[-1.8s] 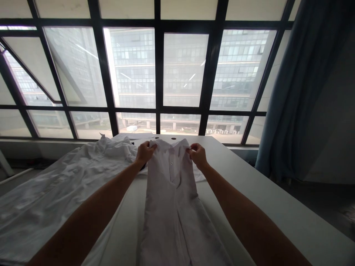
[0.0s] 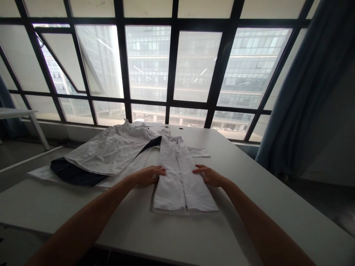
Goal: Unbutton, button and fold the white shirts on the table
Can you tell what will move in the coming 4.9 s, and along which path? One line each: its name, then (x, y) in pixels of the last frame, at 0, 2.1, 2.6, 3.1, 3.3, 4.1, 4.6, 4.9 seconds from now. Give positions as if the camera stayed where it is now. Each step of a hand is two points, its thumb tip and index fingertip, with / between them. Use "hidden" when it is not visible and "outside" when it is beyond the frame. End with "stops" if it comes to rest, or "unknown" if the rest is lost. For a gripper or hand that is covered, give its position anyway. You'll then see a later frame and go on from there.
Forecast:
white button-up shirt: (179, 174) (166, 170) (168, 169) (169, 172) (167, 164) (168, 172) (168, 168) (174, 170)
left hand: (158, 179)/(166, 174) (154, 152)/(149, 148) (152, 174)/(149, 164) (156, 178)/(154, 170) (171, 179)/(172, 171) (155, 170)/(148, 163) (177, 198)/(179, 188) (170, 190)/(174, 192)
right hand: (200, 181)/(192, 173) (182, 156)/(186, 149) (186, 171)/(189, 166) (184, 180)/(183, 169) (169, 179)/(168, 167) (181, 173)/(186, 164) (191, 168)/(188, 164) (200, 164)/(197, 160)

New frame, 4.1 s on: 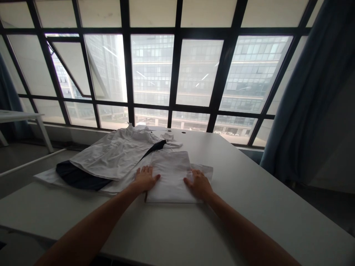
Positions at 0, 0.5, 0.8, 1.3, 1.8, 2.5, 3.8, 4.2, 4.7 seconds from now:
white button-up shirt: (172, 177) (172, 173) (177, 175) (176, 185) (172, 184) (175, 189) (182, 182) (193, 184) (196, 179)
left hand: (159, 175)/(152, 167) (183, 205)/(184, 194) (175, 196)/(180, 198) (172, 188)/(173, 191) (178, 217)/(185, 194) (167, 191)/(171, 181) (165, 184)/(167, 176) (176, 195)/(179, 186) (178, 192)/(179, 181)
right hand: (186, 178)/(190, 169) (196, 173)/(192, 169) (204, 169)/(201, 165) (198, 155)/(196, 152) (181, 177)/(178, 170) (169, 165)/(170, 161) (178, 204)/(174, 186) (197, 182)/(197, 174) (177, 198)/(175, 181)

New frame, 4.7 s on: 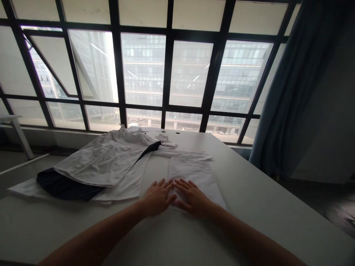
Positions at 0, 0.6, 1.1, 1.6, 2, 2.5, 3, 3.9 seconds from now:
white button-up shirt: (194, 181) (216, 174) (230, 174) (242, 174) (251, 174) stops
white button-up shirt: (104, 157) (104, 157) (104, 157) (104, 157) (104, 157) (106, 154) (122, 182) (144, 192)
left hand: (176, 196)/(176, 184) (171, 195)/(170, 184) (171, 196)/(170, 184) (170, 196)/(170, 185) (139, 169)/(136, 168) (126, 162)/(126, 163) (171, 195)/(171, 198) (145, 175)/(144, 172)
right hand: (175, 202)/(172, 184) (202, 189)/(197, 181) (207, 179)/(203, 172) unknown

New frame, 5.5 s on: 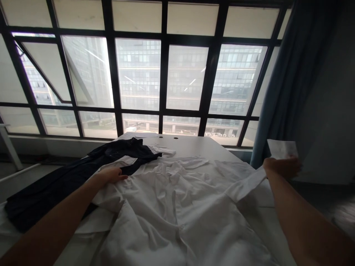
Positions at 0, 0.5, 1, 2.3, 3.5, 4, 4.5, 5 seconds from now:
white button-up shirt: (177, 214) (173, 217) (175, 219) (175, 202) (176, 227) (175, 227) (174, 227) (175, 223)
right hand: (269, 155)/(277, 150) (191, 181)/(192, 174) (190, 178)/(191, 174) (177, 171)/(178, 171) (171, 196)/(176, 193) (172, 197)/(176, 194) unknown

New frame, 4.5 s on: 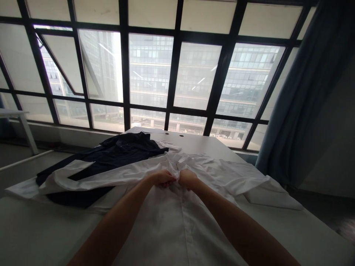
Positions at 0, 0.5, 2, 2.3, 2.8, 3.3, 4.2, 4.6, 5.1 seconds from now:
left hand: (179, 180)/(171, 183) (184, 176)/(179, 180) (183, 179)/(182, 182) (184, 178)/(182, 182) (185, 179)/(181, 183) (186, 177)/(182, 182) (183, 177)/(181, 181) (186, 176)/(182, 180) (183, 179)/(180, 182)

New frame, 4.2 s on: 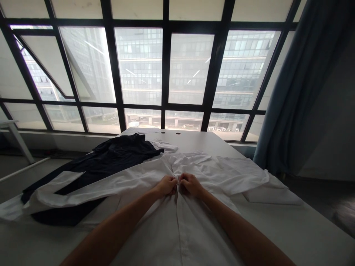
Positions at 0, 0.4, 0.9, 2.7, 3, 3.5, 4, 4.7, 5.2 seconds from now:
white button-up shirt: (177, 213) (178, 210) (179, 214) (177, 200) (177, 200) (175, 203) stops
left hand: (179, 181)/(177, 186) (181, 180)/(177, 185) (178, 183)/(175, 187) (172, 169)/(174, 169) (174, 163)/(175, 164) (175, 168)/(175, 172) (175, 167)/(174, 172) (174, 166)/(175, 169) (176, 166)/(175, 172)

